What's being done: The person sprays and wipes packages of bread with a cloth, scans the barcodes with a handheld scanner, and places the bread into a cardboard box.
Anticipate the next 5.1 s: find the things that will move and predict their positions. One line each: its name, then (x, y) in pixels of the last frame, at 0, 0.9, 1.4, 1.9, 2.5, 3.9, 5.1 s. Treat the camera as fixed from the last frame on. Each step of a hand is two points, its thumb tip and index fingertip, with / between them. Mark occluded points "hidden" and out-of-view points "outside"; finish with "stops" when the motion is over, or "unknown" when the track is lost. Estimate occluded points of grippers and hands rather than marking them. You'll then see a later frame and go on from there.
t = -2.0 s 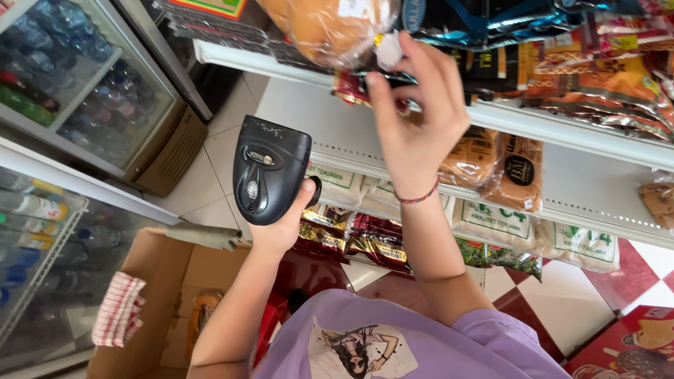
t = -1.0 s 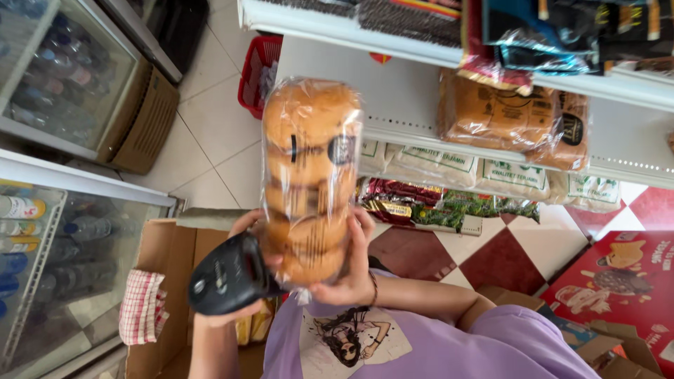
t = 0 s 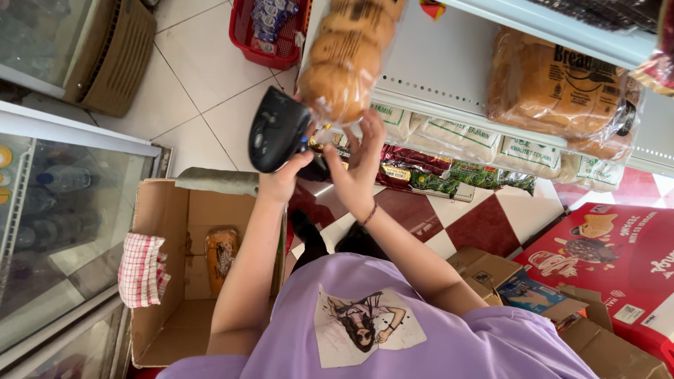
black handheld barcode scanner: (280, 131) (221, 211) (168, 304) (199, 281) (167, 300) (290, 260) (289, 231)
clear bag of round buns with yellow tie: (348, 53) outside stops
yellow BreadMart bread package: (256, 293) (256, 293) (256, 293) (233, 271) (218, 268) (358, 174) (375, 139)
left hand: (306, 160)/(295, 124) (245, 218)/(230, 216) (181, 301)/(180, 303) (209, 281)/(202, 284) (181, 296)/(165, 304) (326, 278)/(307, 265) (314, 254)/(305, 209)
right hand: (326, 148)/(364, 108) (321, 163)/(338, 132) (194, 267)/(181, 252) (217, 264)/(223, 257) (209, 253)/(219, 257) (371, 242)/(372, 197) (383, 182)/(371, 158)

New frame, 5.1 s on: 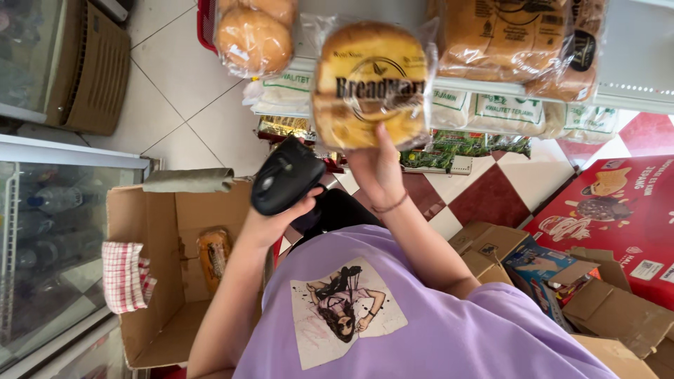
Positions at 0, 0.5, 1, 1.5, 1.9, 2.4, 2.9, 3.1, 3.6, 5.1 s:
black handheld barcode scanner: (288, 177) (314, 107) (331, 73) (335, 105) (301, 148) (327, 118) (380, 23) (375, 19) (395, 20) (261, 233)
yellow BreadMart bread package: (371, 86) outside outside outside outside outside outside outside (357, 58) (357, 58)
long orange BreadMart bread package: (215, 258) (215, 258) (215, 258) (215, 258) (215, 258) (215, 258) (215, 258) (215, 258) (215, 258) (213, 189)
left hand: (313, 199)/(302, 156) (360, 111)/(349, 97) (382, 71)/(372, 57) (370, 103)/(356, 89) (333, 142)/(321, 134) (354, 120)/(336, 100) (407, 27)/outside (405, 22)/outside (405, 46)/outside (226, 205)/(198, 184)
right hand: (379, 127)/(367, 107) (407, 70)/(401, 68) (432, 30)/(422, 31) (442, 21)/(432, 19) (451, 12)/(442, 11) (458, 7)/(452, 5) (451, 3)/(440, 8) (450, 2)/(441, 1) (452, 19)/(439, 25) (217, 189)/(215, 187)

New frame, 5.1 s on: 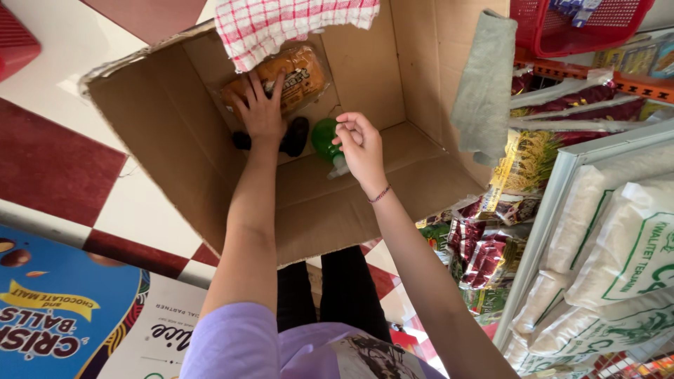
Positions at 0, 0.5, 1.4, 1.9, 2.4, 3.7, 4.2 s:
long orange BreadMart bread package: (278, 84) (296, 110) (528, 275) (619, 250) (577, 316) outside outside
gray-green cloth: (484, 86) (484, 86) (435, 101) (556, 287) outside (561, 292) (671, 338)
left hand: (281, 118)/(279, 70) (306, 127)/(265, 85) (460, 92)/(437, 77) (538, 348)/(598, 331) (662, 321)/outside (573, 327)/(582, 285) outside
right hand: (340, 127)/(338, 121) (340, 128)/(349, 110) (576, 267)/(522, 211) (592, 278)/(545, 216) (597, 267)/(571, 215) outside (664, 255)/(611, 221)

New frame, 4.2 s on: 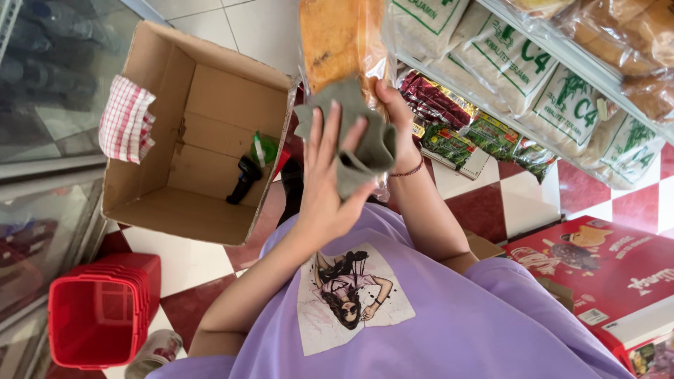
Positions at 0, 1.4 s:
long orange BreadMart bread package: (344, 63) (387, 76)
gray-green cloth: (350, 137) (322, 159)
left hand: (379, 179)/(353, 120) (321, 165)/(322, 162)
right hand: (384, 90)/(343, 89) (413, 73)/(385, 64)

